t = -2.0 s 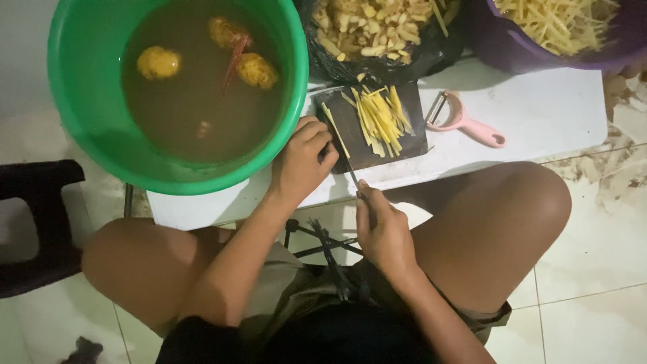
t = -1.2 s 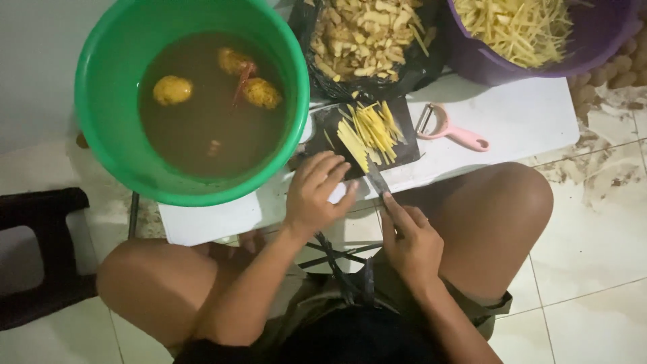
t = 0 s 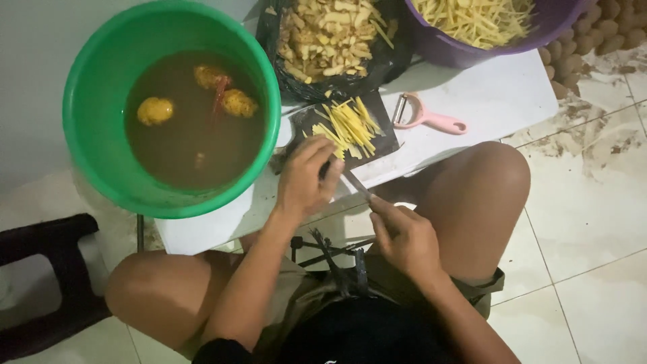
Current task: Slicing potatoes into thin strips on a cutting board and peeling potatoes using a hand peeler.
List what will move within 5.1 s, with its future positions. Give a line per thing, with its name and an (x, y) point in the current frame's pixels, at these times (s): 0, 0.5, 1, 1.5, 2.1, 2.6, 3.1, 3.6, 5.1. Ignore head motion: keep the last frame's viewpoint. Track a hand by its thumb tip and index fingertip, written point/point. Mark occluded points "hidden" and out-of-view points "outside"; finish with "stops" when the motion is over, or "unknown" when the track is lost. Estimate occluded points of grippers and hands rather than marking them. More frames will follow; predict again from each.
kitchen knife: (360, 187) (404, 146) (405, 148) (398, 148) (396, 146) (390, 151) (372, 159) (340, 174) (343, 179)
thin potato slice: hidden hidden hidden hidden (324, 123) (328, 126) (315, 146) (299, 151) (318, 144)
left hand: (341, 163)/(336, 148) (344, 138)/(360, 123) (333, 135)/(339, 132) (334, 131)/(328, 112) (320, 130)/(318, 106) (327, 124)/(327, 119) (311, 150)/(309, 145) (296, 153)/(293, 150) (316, 156)/(316, 156)
right hand: (374, 217)/(370, 202) (425, 178)/(414, 163) (425, 183)/(413, 165) (420, 185)/(409, 167) (414, 183)/(405, 165) (405, 183)/(399, 167) (387, 190)/(382, 174) (355, 198)/(350, 184) (353, 205)/(350, 187)

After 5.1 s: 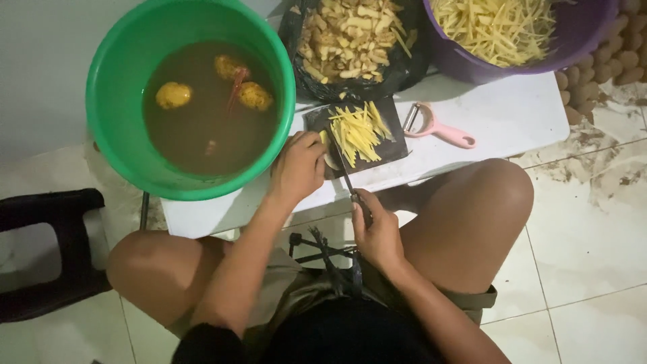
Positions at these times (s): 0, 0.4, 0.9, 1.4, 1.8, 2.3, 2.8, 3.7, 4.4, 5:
kitchen knife: (348, 182) (344, 183) (342, 182) (349, 189) (353, 194) (355, 183) (345, 183) (350, 190) (345, 183) (346, 184)
right hand: (356, 208)/(354, 191) (352, 211)/(350, 192) (349, 209)/(349, 191) (355, 217)/(358, 204) (361, 226)/(363, 210) (364, 216)/(365, 196) (353, 211)/(351, 191) (356, 219)/(358, 205) (351, 211)/(351, 190) (351, 213)/(351, 198)

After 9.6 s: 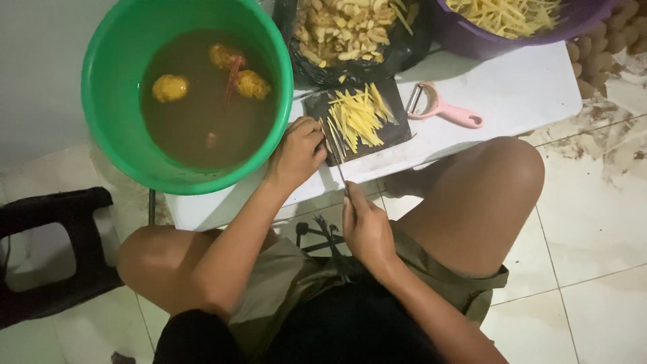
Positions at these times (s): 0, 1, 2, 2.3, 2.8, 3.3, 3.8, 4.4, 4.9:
kitchen knife: (342, 175) (346, 175) (345, 181) (345, 180) (339, 178) (350, 191) (364, 167) (371, 169) (365, 171)
left hand: (321, 145)/(321, 142) (323, 146)/(323, 145) (323, 146)/(322, 144) (319, 143)/(319, 146) (318, 143)/(318, 140) (320, 139)/(320, 139) (350, 165)/(341, 147) (349, 146)/(346, 122) (319, 140)/(334, 116)
right hand: (350, 202)/(350, 180) (352, 203)/(353, 182) (352, 209)/(353, 191) (354, 208)/(356, 193) (346, 207)/(347, 185) (360, 226)/(362, 207) (376, 193)/(374, 176) (384, 200)/(380, 184) (382, 190)/(373, 180)

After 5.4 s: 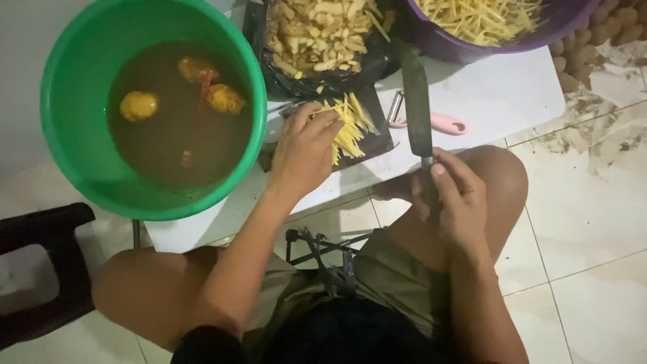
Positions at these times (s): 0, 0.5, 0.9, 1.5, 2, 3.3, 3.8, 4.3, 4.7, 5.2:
kitchen knife: (421, 133) (413, 140) (408, 138) (400, 140) (395, 143) (394, 143) (395, 144) (397, 142) (369, 161) (370, 165)
left hand: (329, 141)/(343, 124) (324, 132)/(332, 129) (329, 121)/(339, 110) (312, 124)/(320, 117) (310, 124)/(320, 114) (339, 122)/(330, 115) (347, 117)/(342, 109) (321, 112)/(311, 106) (325, 108)/(312, 106) (314, 100)/(302, 100)
right hand: (439, 169)/(423, 150) (434, 172)/(417, 153) (427, 172)/(412, 153) (419, 173)/(405, 155) (414, 174)/(401, 157) (413, 176)/(400, 158) (412, 176)/(400, 157) (413, 175)/(402, 156) (382, 189)/(375, 171) (386, 192)/(379, 176)

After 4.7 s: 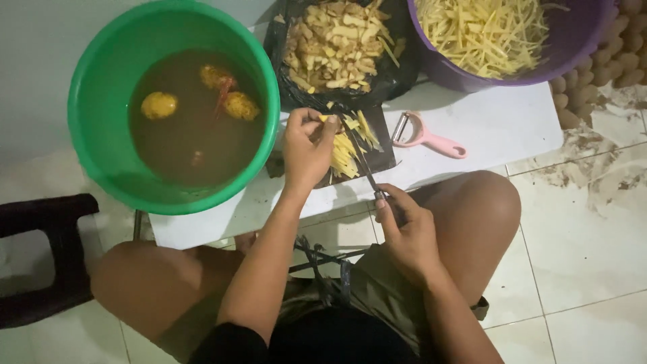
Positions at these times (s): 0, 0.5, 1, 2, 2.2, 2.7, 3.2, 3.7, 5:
kitchen knife: (369, 176) (371, 180) (379, 175) (371, 183) (378, 180) (343, 186) (346, 185) (351, 185) (333, 184)
thin potato slice: (328, 120) (318, 114) (323, 127) (318, 126) (286, 127) (311, 178) (321, 152) (318, 149) hidden
left hand: (330, 122)/(318, 119) (321, 114)/(309, 113) (326, 127)/(315, 122) (319, 125)/(307, 120) (283, 121)/(268, 116) (309, 171)/(302, 162) (320, 145)/(314, 138) (317, 150)/(316, 142) (318, 153)/(322, 151)
right hand: (380, 204)/(375, 186) (384, 208)/(378, 191) (391, 205)/(385, 189) (384, 210)/(381, 194) (386, 208)/(383, 191) (353, 211)/(349, 194) (357, 210)/(355, 194) (364, 209)/(360, 194) (340, 219)/(338, 194)

